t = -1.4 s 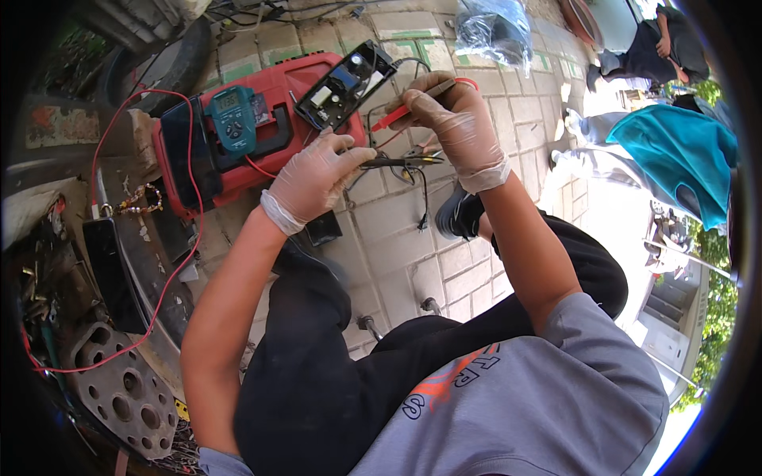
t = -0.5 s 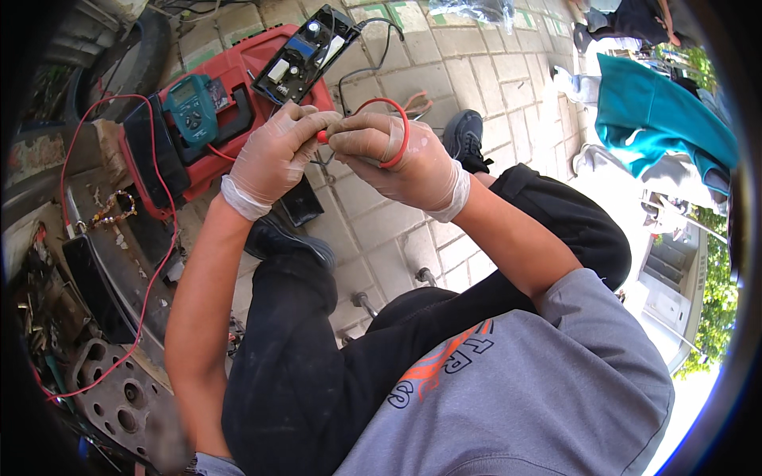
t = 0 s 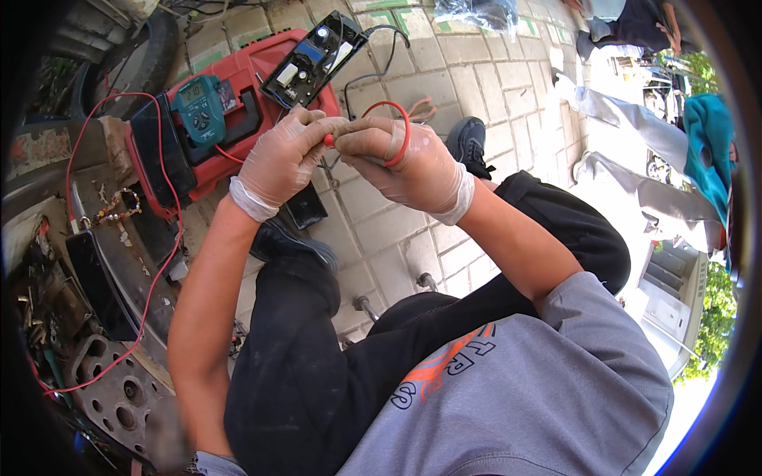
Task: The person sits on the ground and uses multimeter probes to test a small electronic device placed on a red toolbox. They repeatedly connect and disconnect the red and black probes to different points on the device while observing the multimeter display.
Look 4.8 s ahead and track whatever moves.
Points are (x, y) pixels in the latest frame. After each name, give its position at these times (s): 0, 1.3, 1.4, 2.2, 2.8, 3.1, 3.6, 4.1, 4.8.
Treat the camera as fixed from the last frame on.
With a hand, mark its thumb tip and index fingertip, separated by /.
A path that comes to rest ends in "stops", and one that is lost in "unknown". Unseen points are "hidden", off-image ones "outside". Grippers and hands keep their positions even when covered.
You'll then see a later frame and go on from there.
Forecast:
open black battery charger: (314, 62) (314, 62) (314, 62) (314, 62) (376, 65) (367, 74) (372, 71) (272, 82) (274, 107)
red multimeter probe: (337, 138) (341, 138) (341, 138) (416, 181) hidden hidden hidden hidden (414, 177)
left hand: (325, 143)/(345, 119) (327, 146)/(348, 119) (328, 148)/(347, 121) (348, 191)/(343, 170) (346, 210)/(336, 195) (338, 186)/(326, 172) (304, 152)/(284, 115) (259, 152)/(240, 128) (318, 191)/(300, 176)
right hand: (349, 164)/(347, 153) (354, 163)/(349, 151) (354, 161)/(349, 151) (419, 122)/(410, 142) (381, 81)/(398, 70) (382, 96)/(390, 83) (392, 74)/(394, 86) (284, 144)/(299, 97) (423, 134)/(406, 148)

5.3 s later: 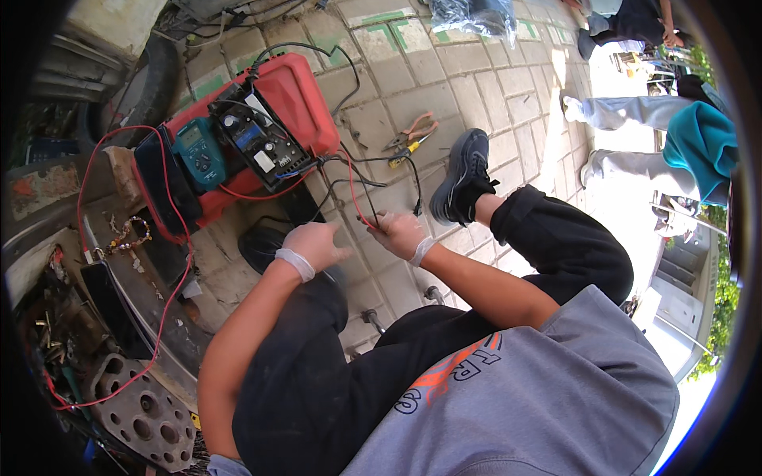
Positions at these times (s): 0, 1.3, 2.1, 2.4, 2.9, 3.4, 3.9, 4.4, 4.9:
red multimeter probe: (367, 224) (384, 217) (377, 227) (381, 232) (382, 224) (372, 218) (374, 213) (373, 209) (386, 176)
black multimeter probe: (377, 220) (329, 225) (350, 238) (344, 238) (338, 234) (340, 227) (342, 224) (335, 219) hidden
left hand: (346, 252)/(338, 231) (343, 219)/(341, 228) (357, 224)/(351, 234) (354, 223)/(349, 235) (349, 221)/(347, 229) (349, 212)/(344, 226) (348, 211)/(341, 220) (346, 213)/(339, 221) (361, 230)/(333, 244)
right hand: (368, 231)/(367, 221) (375, 221)/(378, 219) (371, 224)/(376, 227) (372, 226)/(376, 227) (371, 220)/(377, 223) (364, 214)/(371, 220) (366, 209)/(374, 218) (363, 206)/(372, 215) (371, 189)/(371, 188)

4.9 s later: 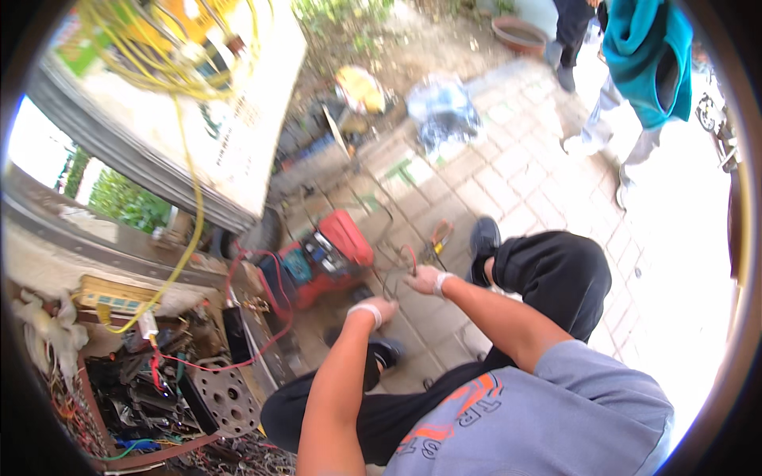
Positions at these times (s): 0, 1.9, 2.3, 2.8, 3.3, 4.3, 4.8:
red multimeter probe: (414, 270) (390, 269) (393, 269) (388, 277) (387, 284) stops
black multimeter probe: hidden (352, 275) (356, 283) (365, 280) (369, 285) (376, 279) (377, 281)
left hand: (397, 305)/(385, 320) (344, 312)/(347, 282) (351, 307)/(354, 284) (361, 304)/(358, 288) (366, 310)/(358, 297) (361, 320)/(363, 305) (361, 323)/(365, 307)
right hand: (402, 279)/(409, 282) (359, 266)/(362, 260) (361, 279)/(362, 270) (356, 291)/(360, 280) (355, 297)/(356, 287) stops

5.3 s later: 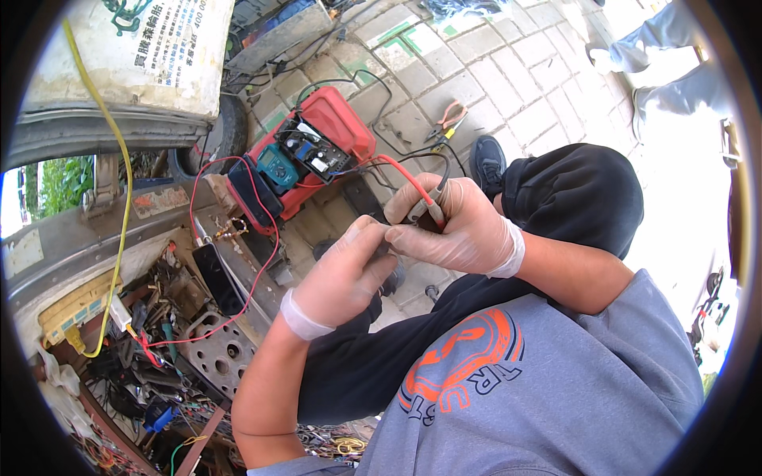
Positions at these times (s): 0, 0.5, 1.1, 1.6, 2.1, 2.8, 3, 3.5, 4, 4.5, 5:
red multimeter probe: (437, 217) (465, 157) (386, 117) (370, 152) (360, 131) (356, 131) (373, 152) (424, 217) (391, 175) stops
black multimeter probe: (419, 209) (367, 217) (369, 198) (368, 214) (371, 199) (376, 199) (377, 198) (369, 188) (356, 177) stops
left hand: (392, 264)/(397, 243) (357, 231)/(360, 225) (341, 215)/(344, 208) (341, 215)/(347, 209) (343, 204)/(347, 192) (348, 204)/(354, 190) (348, 203)/(354, 190) (348, 199)/(351, 186) (355, 201)/(347, 174) (359, 202)/(356, 185) (359, 202)/(356, 179)
right hand: (391, 236)/(390, 221) (446, 105)/(432, 137) (377, 140)/(377, 141) (365, 166)/(365, 151) (353, 155)/(350, 142) (348, 153)/(347, 139) (339, 131)/(357, 127) (383, 194)/(392, 198) (360, 165)/(366, 162) (359, 173)/(363, 167) (360, 171)/(363, 167)

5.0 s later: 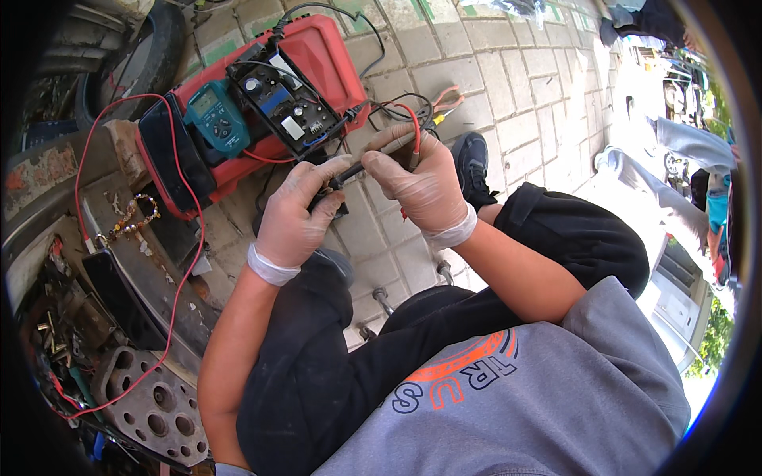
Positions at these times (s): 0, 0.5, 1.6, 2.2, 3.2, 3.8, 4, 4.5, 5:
red multimeter probe: (411, 176) (410, 170) (373, 108) (367, 92) (405, 181) (380, 161) (376, 160) (383, 168) (373, 190)
black multimeter probe: (354, 170) (350, 176) (359, 167) (356, 164) (360, 196) (344, 140) (342, 147) stops
left hand: (341, 197)/(345, 162) (343, 199)/(350, 159) (321, 187)/(334, 164) (313, 185)/(331, 157) (321, 183)/(335, 155) (329, 183)/(323, 141) (329, 181)/(325, 145) (327, 178)/(325, 153) (326, 176)/(324, 154)
right hand: (365, 157)/(368, 150) (358, 171)/(367, 157) (346, 121)/(347, 99) (346, 107)/(336, 88) (380, 211)/(344, 159) (349, 131)/(342, 132) (344, 137)/(339, 140) (353, 147)/(347, 153) (427, 170)/(404, 182)

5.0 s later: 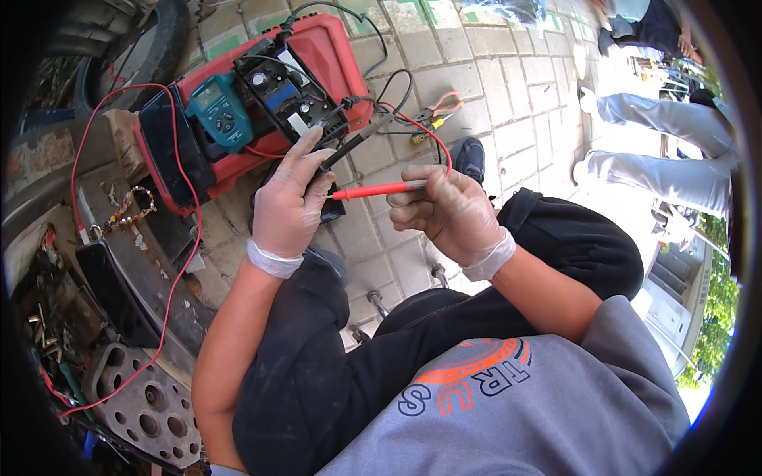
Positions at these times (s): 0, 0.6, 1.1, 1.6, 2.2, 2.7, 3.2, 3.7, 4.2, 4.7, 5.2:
red multimeter probe: (375, 189) (364, 184) (363, 182) (372, 180) (368, 112) (412, 154) (378, 167) (479, 68) (440, 56) (410, 49) (410, 49)
black multimeter probe: (346, 148) (348, 147) (348, 147) (347, 149) (352, 185) (364, 166) (369, 172) (476, 69) hidden hidden hidden
right hand: (430, 172)/(406, 183) (380, 186)/(392, 181) (379, 186)/(394, 182) (400, 175)/(400, 171) (351, 115)/(354, 98) (375, 188)/(374, 175) (377, 171)/(378, 162) (465, 79)/(463, 73) (399, 110)/(389, 105) (373, 123)/(374, 103) (362, 73)/(368, 76)

